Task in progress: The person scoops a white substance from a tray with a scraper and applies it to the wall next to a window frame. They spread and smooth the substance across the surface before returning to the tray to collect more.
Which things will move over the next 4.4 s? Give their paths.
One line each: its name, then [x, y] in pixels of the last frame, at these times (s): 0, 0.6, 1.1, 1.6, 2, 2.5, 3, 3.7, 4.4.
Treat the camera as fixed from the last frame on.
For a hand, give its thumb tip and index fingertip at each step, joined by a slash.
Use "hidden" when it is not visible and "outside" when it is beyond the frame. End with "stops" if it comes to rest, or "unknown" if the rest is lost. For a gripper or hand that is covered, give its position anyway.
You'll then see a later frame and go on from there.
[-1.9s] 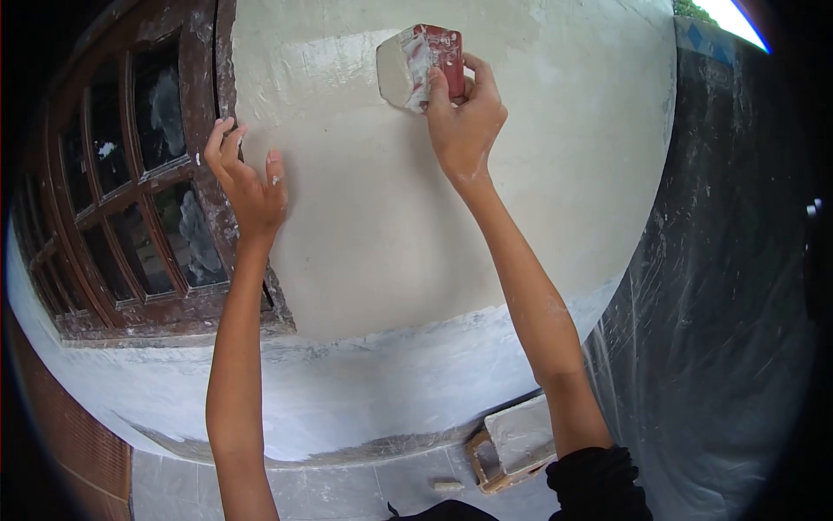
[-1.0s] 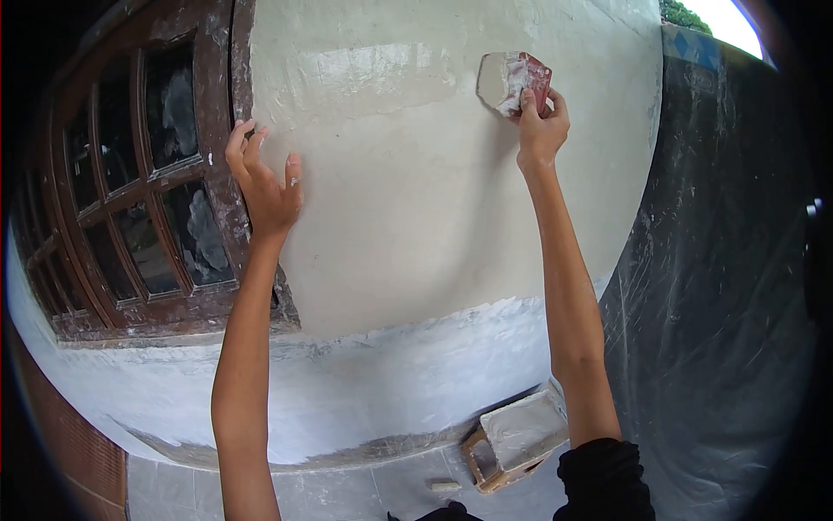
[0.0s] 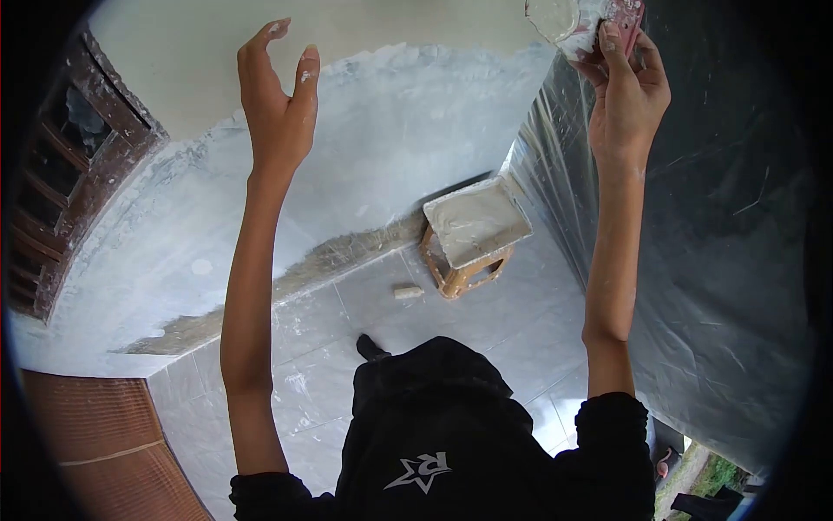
red plastic scraper: [584, 20] [644, 154] [567, 169] [515, 212] [502, 217] [502, 228] [506, 235] [511, 223] [530, 91]
left hand: [315, 50]/[287, 22] [523, 167]/[512, 142] [493, 196]/[477, 186] [487, 254]/[472, 252] [482, 257]/[464, 250] [484, 257]/[464, 247] [484, 257]/[466, 246] [483, 255]/[462, 244] [460, 134]/[439, 123]
right hand: [609, 31]/[609, 24] [656, 164]/[654, 158] [577, 173]/[577, 169] [521, 211]/[519, 206] [508, 216]/[504, 211] [508, 224]/[504, 222] [510, 228]/[506, 227] [516, 220]/[510, 218] [542, 90]/[528, 83]

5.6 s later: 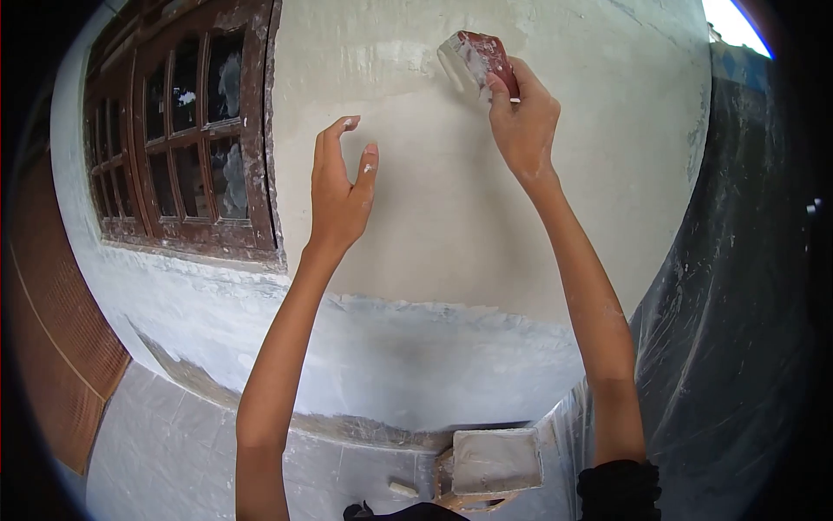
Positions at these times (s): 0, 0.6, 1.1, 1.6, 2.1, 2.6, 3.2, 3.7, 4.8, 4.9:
red plastic scraper: [478, 66] [430, 74] [436, 90] [431, 144] [470, 85] [461, 73] [474, 61] [464, 75] [540, 83] [511, 80]
left hand: [374, 145]/[353, 120] [355, 143]/[341, 117] [355, 152]/[342, 126] [345, 160]/[332, 135] [357, 134]/[346, 109] [364, 139]/[356, 115] unknown
right hand: [497, 79]/[494, 61] [462, 98]/[435, 73] [457, 114]/[433, 93] [449, 172]/[430, 144] [484, 88]/[495, 78] [472, 78]/[487, 69] [483, 68]/[498, 59] [478, 81]/[493, 69] [542, 87]/[554, 82] [539, 87]/[550, 82]

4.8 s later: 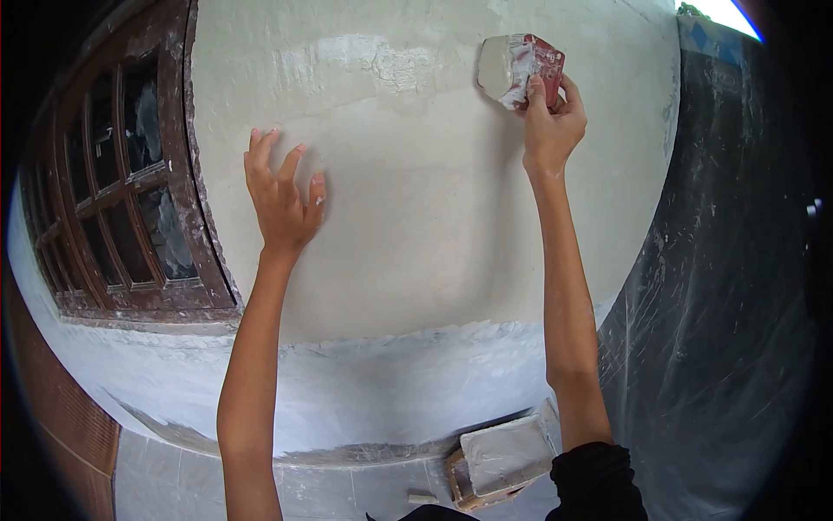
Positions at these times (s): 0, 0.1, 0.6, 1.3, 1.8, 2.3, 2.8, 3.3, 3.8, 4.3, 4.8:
red plastic scraper: [521, 72] [486, 71] [420, 66] [430, 61] [481, 75] [499, 66] [524, 57] [421, 57] [465, 77] [522, 76] [502, 61]
right hand: [525, 77]/[535, 70] [522, 78]/[531, 70] [441, 69]/[453, 55] [456, 69]/[471, 55] [497, 80]/[511, 68] [523, 73]/[531, 66] [530, 61]/[538, 56] [445, 61]/[459, 50] [480, 82]/[495, 68] [528, 81]/[537, 73] [522, 63]/[531, 58]

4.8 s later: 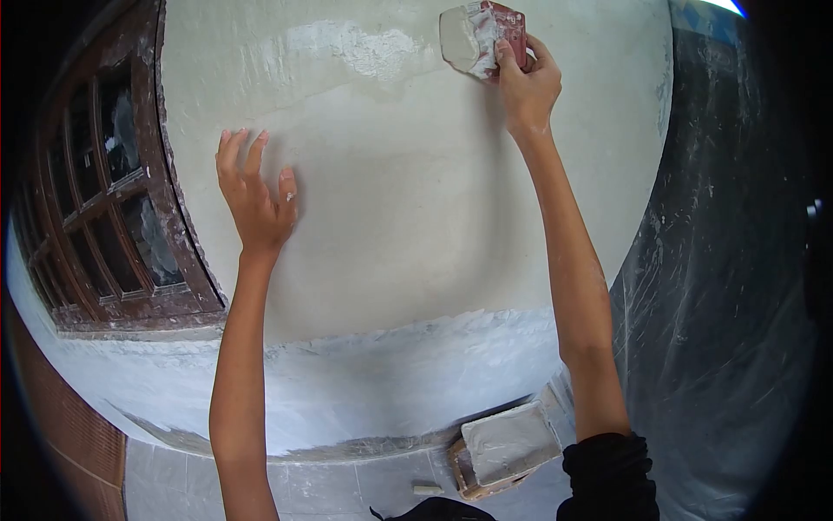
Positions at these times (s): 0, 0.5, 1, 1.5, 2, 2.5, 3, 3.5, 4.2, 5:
red plastic scraper: [483, 39] [460, 31] [390, 36] [434, 51] [513, 43] [467, 35] [526, 47] [617, 169] [661, 418] [606, 439]
left hand: [286, 168]/[267, 132] [287, 171]/[269, 136] [286, 169]/[267, 135] [283, 169]/[263, 135] [285, 170]/[268, 136] [285, 171]/[267, 135] [282, 168]/[262, 132] [277, 264]/[243, 211] [451, 483]/[437, 454] [529, 474]/[514, 465]
right hand: [504, 41]/[514, 35] [481, 35]/[494, 29] [416, 36]/[434, 21] [465, 54]/[479, 41] [519, 45]/[529, 40] [490, 38]/[501, 33] [538, 51]/[546, 49] [648, 185]/[644, 168] [676, 432]/[674, 417] [616, 441]/[614, 437]

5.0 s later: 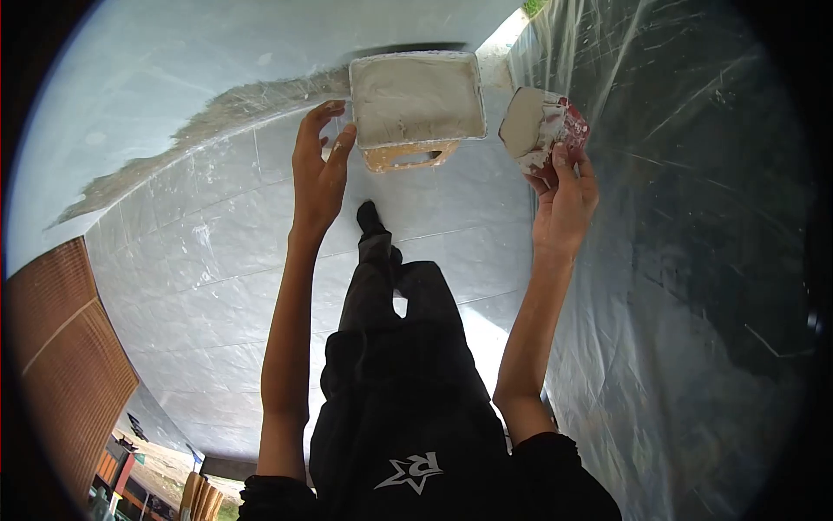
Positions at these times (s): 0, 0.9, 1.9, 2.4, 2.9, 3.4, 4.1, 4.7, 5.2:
red plastic scraper: [543, 129] [450, 110] [447, 128] [448, 129] [463, 102] outside hidden hidden hidden
left hand: [354, 126]/[340, 103] [399, 143]/[367, 126] [401, 145]/[363, 125] [404, 144]/[361, 127] [400, 136]/[357, 117] outside unknown
right hand: [562, 144]/[562, 138] [459, 111]/[454, 106] [458, 125]/[451, 120] [455, 122]/[450, 117] [468, 97]/[462, 91] unknown

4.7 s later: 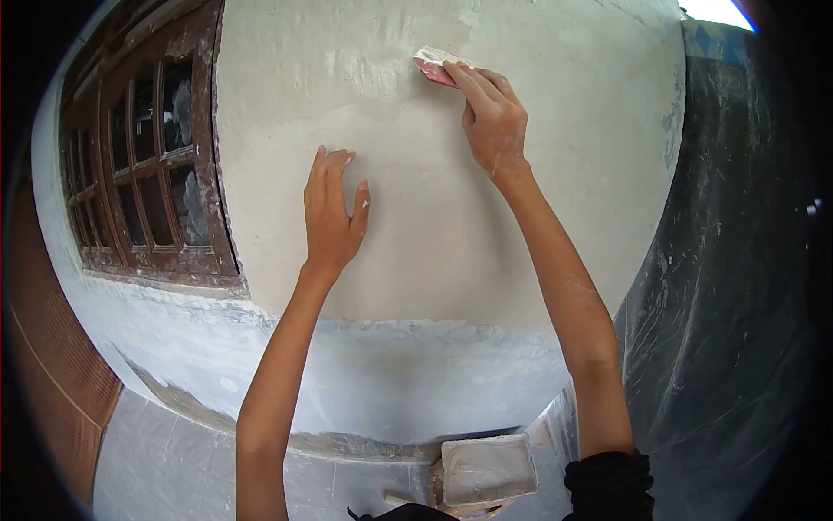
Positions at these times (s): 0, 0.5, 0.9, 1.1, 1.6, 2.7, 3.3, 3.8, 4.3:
red plastic scraper: [442, 66] [434, 80] [435, 92] [434, 101] [440, 150] [467, 61] [462, 66] [445, 61] [475, 50]
left hand: [363, 183]/[348, 155] [354, 171]/[349, 146] [352, 172]/[346, 148] [350, 172]/[344, 148] [348, 164]/[339, 138] [351, 145]/[342, 120] unknown
right hand: [470, 92]/[451, 65] [458, 104]/[431, 79] [453, 118]/[431, 91] [452, 129]/[430, 99] [467, 169]/[454, 141] [476, 61]/[493, 50] [473, 67]/[487, 54] [465, 63]/[481, 49] [476, 56]/[493, 44]

